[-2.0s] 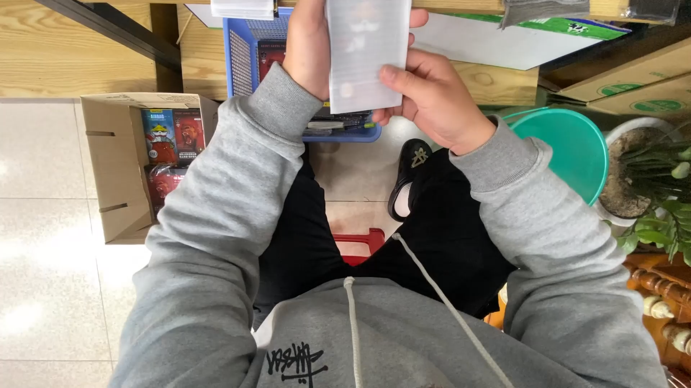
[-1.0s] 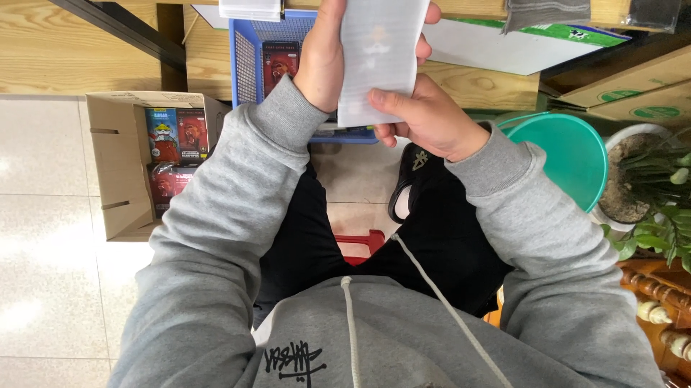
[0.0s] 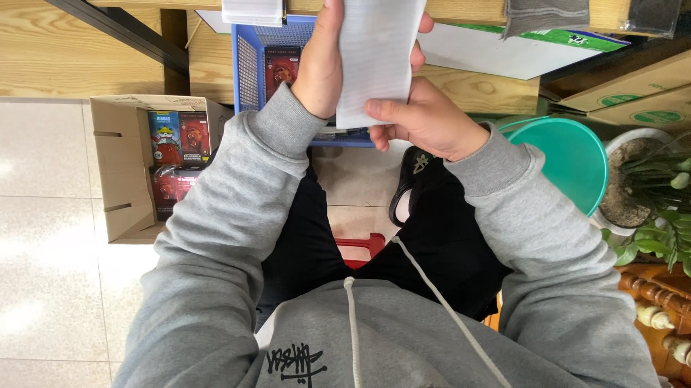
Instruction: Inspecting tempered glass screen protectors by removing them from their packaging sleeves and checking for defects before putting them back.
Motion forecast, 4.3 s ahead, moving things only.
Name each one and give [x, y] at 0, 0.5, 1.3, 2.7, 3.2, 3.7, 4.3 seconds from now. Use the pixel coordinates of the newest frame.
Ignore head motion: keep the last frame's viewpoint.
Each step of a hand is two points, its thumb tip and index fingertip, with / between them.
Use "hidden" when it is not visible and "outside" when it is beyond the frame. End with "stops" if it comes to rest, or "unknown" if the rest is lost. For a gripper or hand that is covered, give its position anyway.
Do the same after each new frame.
white translucent packaging sleeve: [377, 54] [382, 57] [370, 49] [422, 103] [405, 124] [382, 149] [378, 142]
tempered glass screen protector with cartoon print: hidden hidden hidden [471, 3] [464, 34] [400, 53] [389, 41]
left hand: outside/[420, 13] outside/[425, 21] outside/[421, 14] [413, 77]/[468, 87] [397, 40]/[475, 83] [362, 14]/[444, 44] [342, 9]/[429, 22]
right hand: [366, 106]/[358, 103] [370, 105]/[359, 100] [370, 109]/[383, 109] outside outside unknown

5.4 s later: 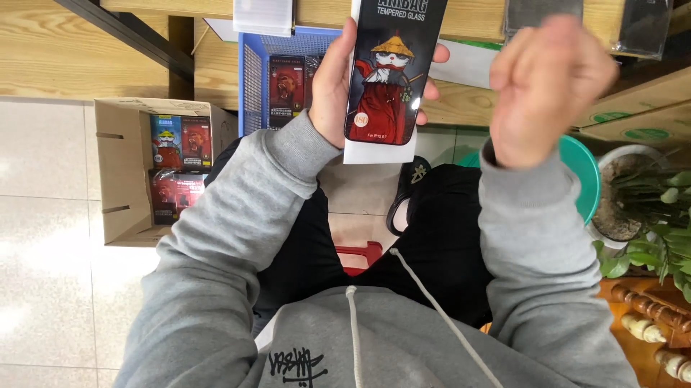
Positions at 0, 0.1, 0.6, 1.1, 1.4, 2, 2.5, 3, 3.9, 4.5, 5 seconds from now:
white translucent packaging sleeve: [379, 153] [380, 151] [378, 158] [372, 165] [366, 165] [338, 148] [353, 160] [351, 167] [346, 166] [347, 167] [351, 162]
tempered glass screen protector with cartoon print: [391, 65] [392, 62] [393, 72] [400, 82] [395, 81] [362, 58] [377, 82] [395, 91] [389, 103] [401, 101] [395, 86]
left hand: [353, 25]/[432, 34] [349, 22]/[432, 34] [355, 28]/[432, 36] [374, 36]/[437, 50] [370, 37]/[404, 35] [321, 14]/[359, 16] [353, 31]/[372, 41] [377, 43]/[410, 60] [377, 48]/[410, 43] [397, 51]/[439, 85] [372, 37]/[426, 68]
right hand: [552, 40]/[529, 91] [514, 38]/[512, 78] [477, 30]/[469, 60] [443, 66]/outside [420, 94]/[417, 16] [359, 187]/[324, 127] [382, 155]/[350, 93] [435, 107]/[429, 26] [402, 132]/[374, 64] [435, 100]/[431, 16] [445, 83]/outside

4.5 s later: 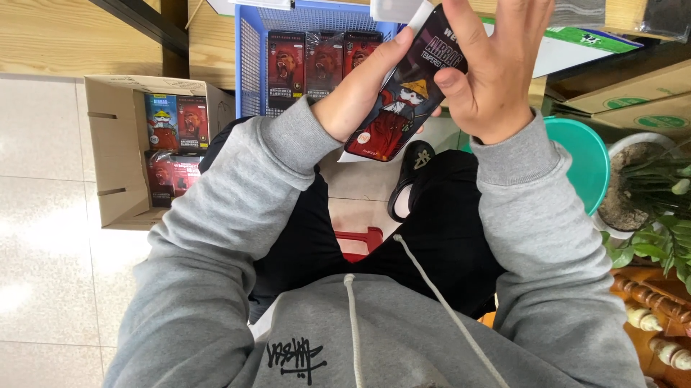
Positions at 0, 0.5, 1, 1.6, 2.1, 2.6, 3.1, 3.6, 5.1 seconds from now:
white translucent packaging sleeve: [350, 157] [354, 152] [367, 148] [365, 116] [351, 98] [337, 79] [347, 92] [347, 94] [364, 82]
tempered glass screen protector with cartoon print: [410, 86] [404, 69] [400, 63] [358, 39] [357, 36] [355, 33] [339, 31] [332, 32] [390, 66]
left hand: [409, 30]/[452, 68] [381, 13]/[439, 49] outside/[430, 15] outside unknown
right hand: [447, 85]/outside [460, 67]/outside [454, 70]/outside [415, 101]/[401, 15] [412, 131]/[381, 53] [383, 160]/[349, 94] [409, 136]/[380, 64] [408, 143]/[382, 65] [410, 138]/[374, 71]

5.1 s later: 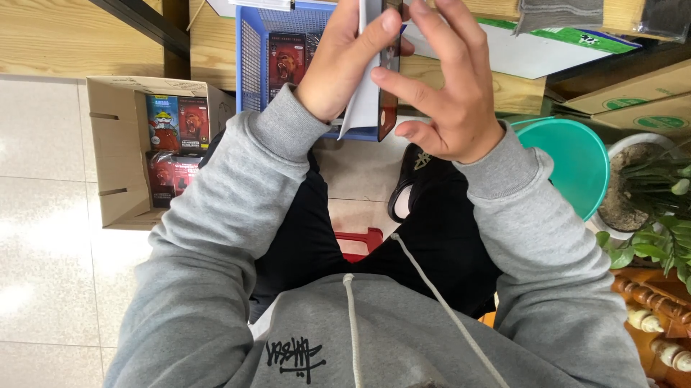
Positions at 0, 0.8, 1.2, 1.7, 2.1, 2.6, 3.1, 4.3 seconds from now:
white translucent packaging sleeve: [363, 81] [396, 43] [405, 49] [403, 49] [370, 20] [370, 21] [372, 21] [376, 23]
tempered glass screen protector with cartoon print: [389, 65] [414, 60] [422, 63] [429, 60] [464, 63] stops
left hand: [395, 18]/[405, 2] [433, 85]/outside [442, 106]/outside [438, 97]/[427, 3] [401, 28]/outside [399, 23]/[395, 3] [399, 25]/[395, 3] [403, 31]/outside
right hand: [409, 136]/[373, 70] [446, 87]/[439, 8] [450, 62]/outside [449, 55]/[422, 13] [535, 6]/outside [542, 7]/[437, 14] [547, 17]/[435, 18] [533, 11]/[436, 10]

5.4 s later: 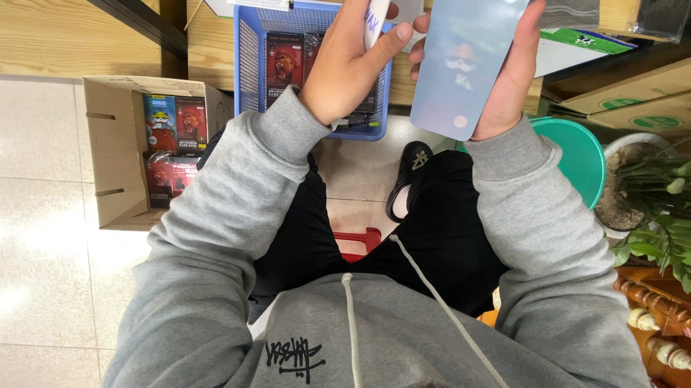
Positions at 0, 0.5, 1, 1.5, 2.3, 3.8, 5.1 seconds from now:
white translucent packaging sleeve: [375, 22] [376, 22] [376, 22] [373, 20] [373, 18] [378, 69] [383, 28]
tempered glass screen protector with cartoon print: [464, 60] [467, 60] [470, 60] [472, 61] [469, 61] [436, 37] [466, 12]
left hand: [404, 29]/outside [407, 29]/outside [405, 29]/outside [390, 18]/outside [386, 15]/outside [378, 7]/[377, 32] [377, 29]/[399, 3]
right hand: [539, 16]/[435, 9] [544, 17]/[435, 13] [549, 15]/[440, 15] [544, 9]/[441, 8] [538, 11]/[436, 12] [398, 50]/outside [594, 4]/outside

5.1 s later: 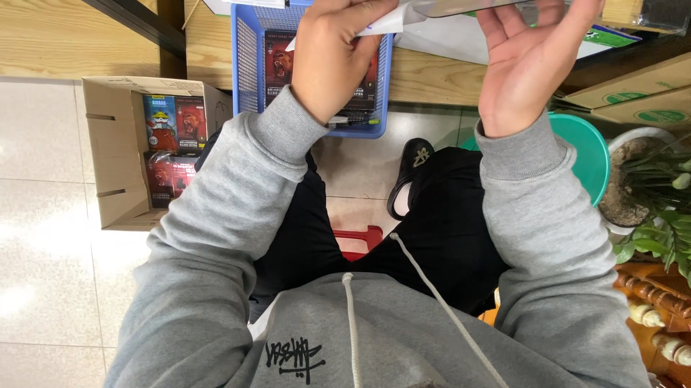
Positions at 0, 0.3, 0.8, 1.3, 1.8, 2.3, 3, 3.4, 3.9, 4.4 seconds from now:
white translucent packaging sleeve: [380, 24] [385, 23] [404, 34] [385, 66] [377, 64] [379, 64] [430, 68] [447, 59] [385, 45] [341, 29]
tempered glass screen protector with cartoon print: [464, 6] [463, 5] [422, 24] [389, 59] [377, 62] [379, 62] [430, 66] [447, 59] [385, 45] [340, 30]
left hand: [374, 25]/outside [379, 24]/[398, 2] [403, 39]/[405, 30] [401, 25]/[403, 28] outside/[379, 14] outside/[351, 29] [429, 94]/[430, 77] [419, 133]/[424, 117] outside/[369, 23] outside
right hand: outside outside [456, 20]/outside [403, 57]/[421, 8] [386, 74]/[395, 39] [363, 117]/[351, 99] outside/[464, 22] outside/[483, 12] [397, 53]/[392, 72] [353, 102]/[358, 131]

